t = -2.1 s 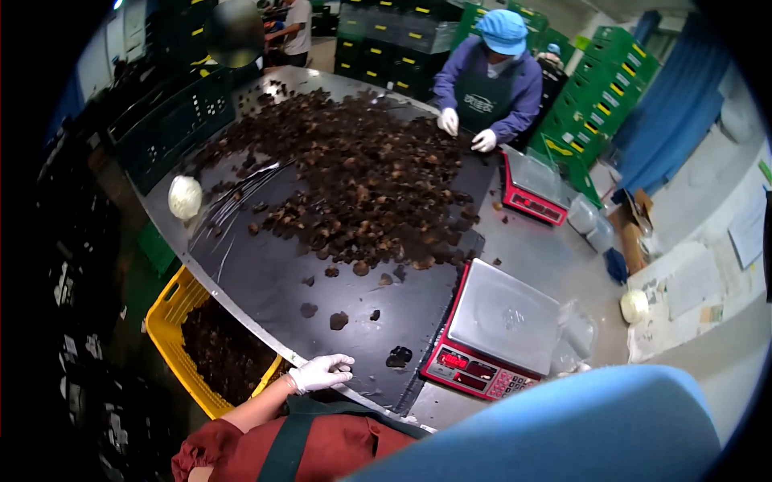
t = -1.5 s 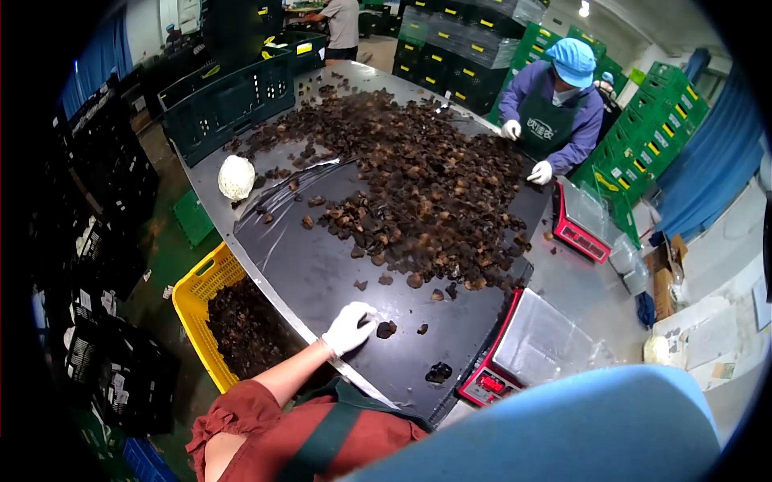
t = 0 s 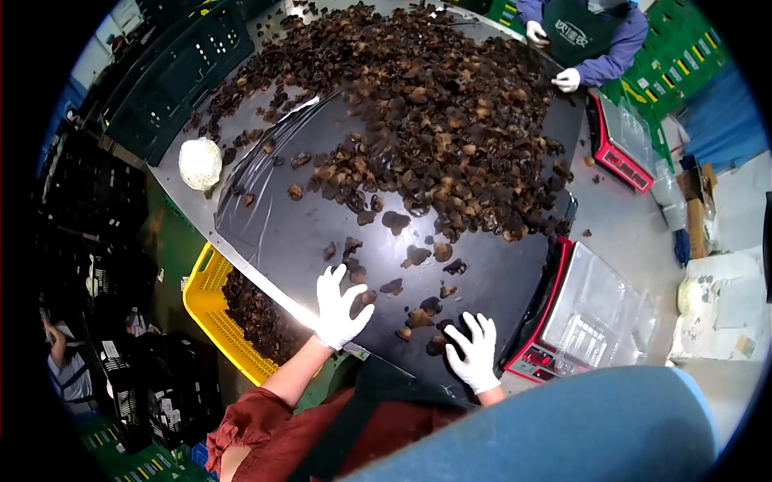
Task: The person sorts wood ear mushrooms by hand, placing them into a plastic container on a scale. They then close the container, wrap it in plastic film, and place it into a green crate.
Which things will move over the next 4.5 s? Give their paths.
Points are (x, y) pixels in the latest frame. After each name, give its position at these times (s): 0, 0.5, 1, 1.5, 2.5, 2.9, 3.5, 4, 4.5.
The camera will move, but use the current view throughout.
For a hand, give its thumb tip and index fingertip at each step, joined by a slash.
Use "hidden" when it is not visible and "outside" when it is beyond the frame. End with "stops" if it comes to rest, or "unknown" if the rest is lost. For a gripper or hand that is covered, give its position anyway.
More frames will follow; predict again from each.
small bunch of brown wood ear mushrooms: (355, 268) (354, 270) (352, 272) (352, 272) (342, 262) (353, 286) (401, 333) hidden hidden
small bunch of black wood ear mushrooms: (483, 341) (483, 341) (483, 341) (483, 341) (483, 341) (483, 341) (483, 341) (478, 340) (458, 340)
left hand: (367, 304)/(363, 286) (401, 258)/(404, 243) (278, 287)/(274, 275) (369, 364)/(371, 358) (323, 249)/(318, 229) (362, 272)/(362, 263) (415, 339)/(413, 333) (485, 334)/(497, 325) (444, 314)/(450, 301)
right hand: (449, 347)/(448, 329) (479, 347)/(479, 336) (436, 344)/(432, 330) (368, 329)/(372, 300) (357, 301)/(369, 275) (360, 324)/(359, 316) (433, 355)/(433, 347) (471, 358)/(486, 345) (453, 356)/(458, 352)

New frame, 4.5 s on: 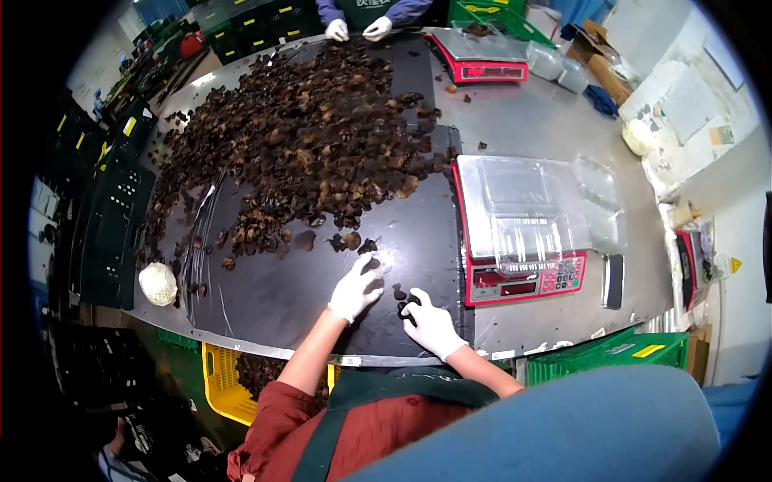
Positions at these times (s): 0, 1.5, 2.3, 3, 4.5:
small bunch of black wood ear mushrooms: (408, 304) (528, 237) stops
left hand: (379, 289)/(377, 274) (360, 263)/(359, 251) (322, 252)/(316, 240) (308, 267)/(299, 260) (286, 240)/(282, 231)
right hand: (408, 320)/(409, 314) (432, 258)/(429, 237) (325, 290)/(319, 281) (394, 309)/(388, 306) (342, 246)/(338, 246)

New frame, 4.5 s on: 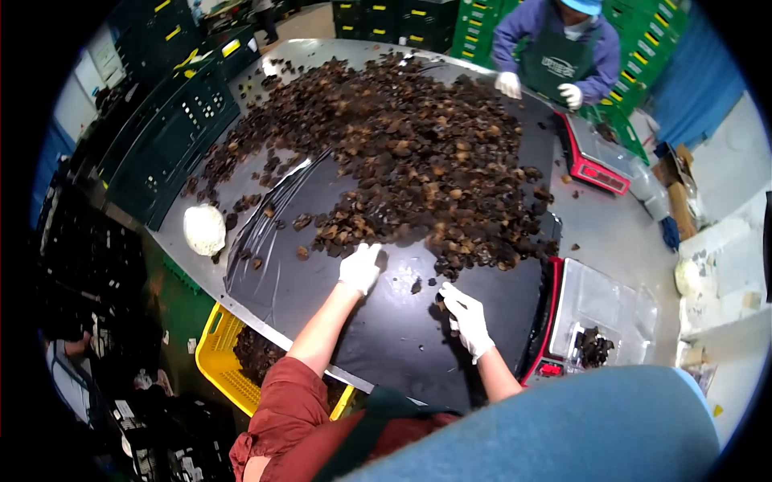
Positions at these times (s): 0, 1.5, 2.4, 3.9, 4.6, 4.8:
handful of dark wood ear mushrooms: hidden hidden hidden (403, 281) (403, 328) (441, 353)
clump of wood ear mushrooms: hidden hidden hidden (427, 246) (466, 345) (469, 361)
left hand: (380, 261)/(378, 249) (595, 344)/(600, 321) (413, 321)/(410, 308) (408, 268)/(411, 263) (405, 310)/(412, 310) (446, 344)/(448, 339)
right hand: (446, 299)/(440, 296) (613, 373)/(637, 347) (511, 376)/(507, 357) (433, 257)/(431, 237) (478, 340)/(470, 334) (481, 356)/(472, 348)

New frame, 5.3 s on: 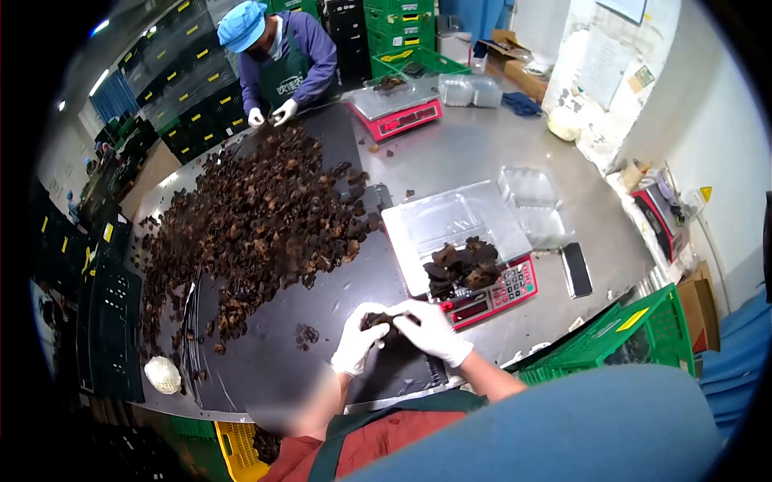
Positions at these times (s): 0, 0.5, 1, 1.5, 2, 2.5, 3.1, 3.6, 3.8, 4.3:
clear plastic clamshell container: (458, 255) (458, 255) (458, 255) (453, 256) (448, 253) (448, 249) (450, 264) (453, 289) (452, 302) (432, 342)
handful of dark wood ear mushrooms: (379, 323) (471, 264) (465, 262) hidden hidden hidden hidden hidden hidden hidden
left hand: (386, 327)/(385, 312) (474, 280)/(469, 245) (434, 288)/(414, 251) (447, 279)/(439, 255) (445, 287)/(430, 251) (366, 294)/(395, 292) (380, 273)/(403, 277) (406, 310)/(407, 305) (402, 326)/(402, 320) (395, 350)/(393, 316)
right hand: (398, 320)/(392, 311) (477, 243)/(470, 234) (514, 242)/(510, 233) (491, 267)/(489, 255) (463, 253)/(464, 242) (459, 258)/(457, 241) (498, 232)/(493, 221) (489, 317)/(491, 306) (484, 335)/(488, 320) (484, 337)/(484, 333)

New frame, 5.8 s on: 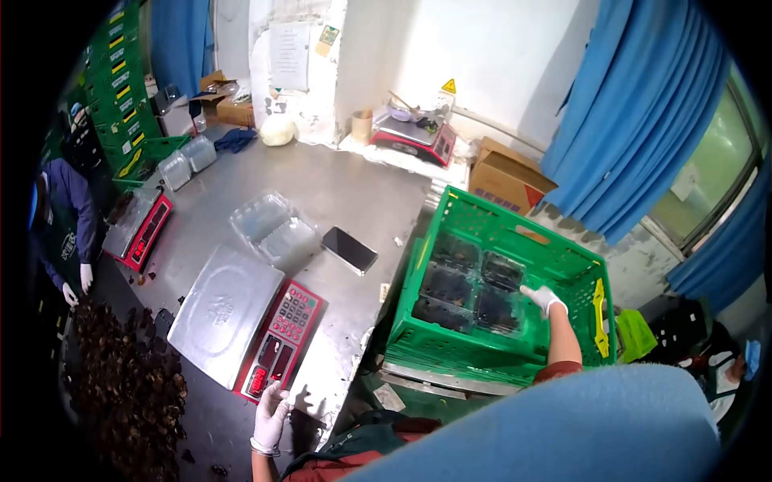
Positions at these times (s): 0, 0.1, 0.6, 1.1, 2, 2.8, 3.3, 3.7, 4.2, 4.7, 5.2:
clear plastic clamshell container: (276, 231) (276, 231) (276, 231) (268, 232) (225, 321) (251, 293) stops
heap of wood ear mushrooms: hidden hidden hidden hidden (157, 430) (154, 441) (174, 452) (187, 461) (178, 444) (209, 452) (209, 452)
left hand: (288, 403)/(280, 384) (285, 405)/(277, 386) (258, 443)/(246, 432) outside outside outside (191, 481)/(168, 472) outside (222, 477)/(198, 467) outside outside
right hand: (519, 287)/(535, 286) (500, 264)/(515, 253) (291, 258)/(288, 248) (283, 244)/(283, 239) (246, 424)/(235, 417) (175, 383)/(167, 364) (195, 440)/(177, 426) (242, 474)/(212, 459) (215, 465)/(193, 455) (243, 474)/(214, 456) (287, 476)/(253, 462)

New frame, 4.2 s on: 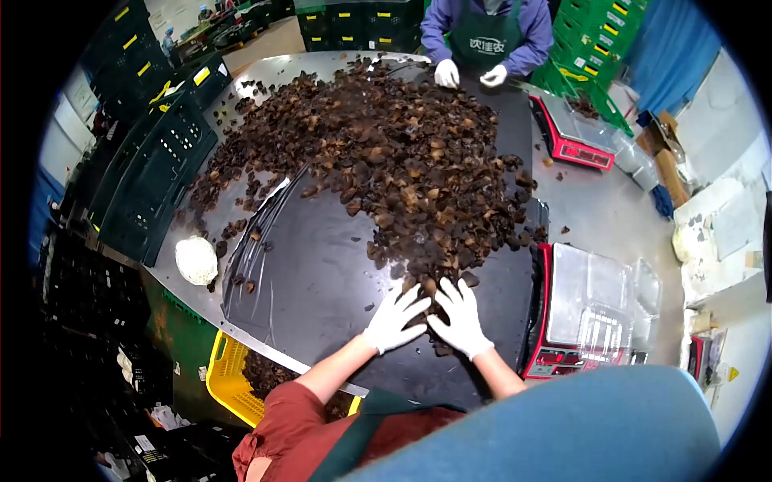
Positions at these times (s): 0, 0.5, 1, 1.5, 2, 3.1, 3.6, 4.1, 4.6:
heap of wood ear mushrooms: (428, 259) (428, 295) stops
handful of wood ear mushrooms: hidden hidden (424, 340) (436, 346) (484, 349) (472, 363) (461, 369) (468, 375) (610, 329)
left hand: (420, 327)/(424, 300) (410, 355)/(412, 330) (384, 367)/(383, 350) (388, 344)/(386, 327) (396, 345)/(410, 341) (460, 384)/(462, 371) (311, 376)/(302, 362) (470, 385)/(458, 348) (421, 335)/(418, 317)
right hand: (434, 319)/(437, 292) (440, 356)/(452, 322) (456, 403)/(466, 371) (437, 367)/(438, 337) (488, 332)/(484, 327) (483, 353)/(470, 337) (465, 364)/(458, 348) (474, 361)/(468, 349) (617, 322)/(623, 311)

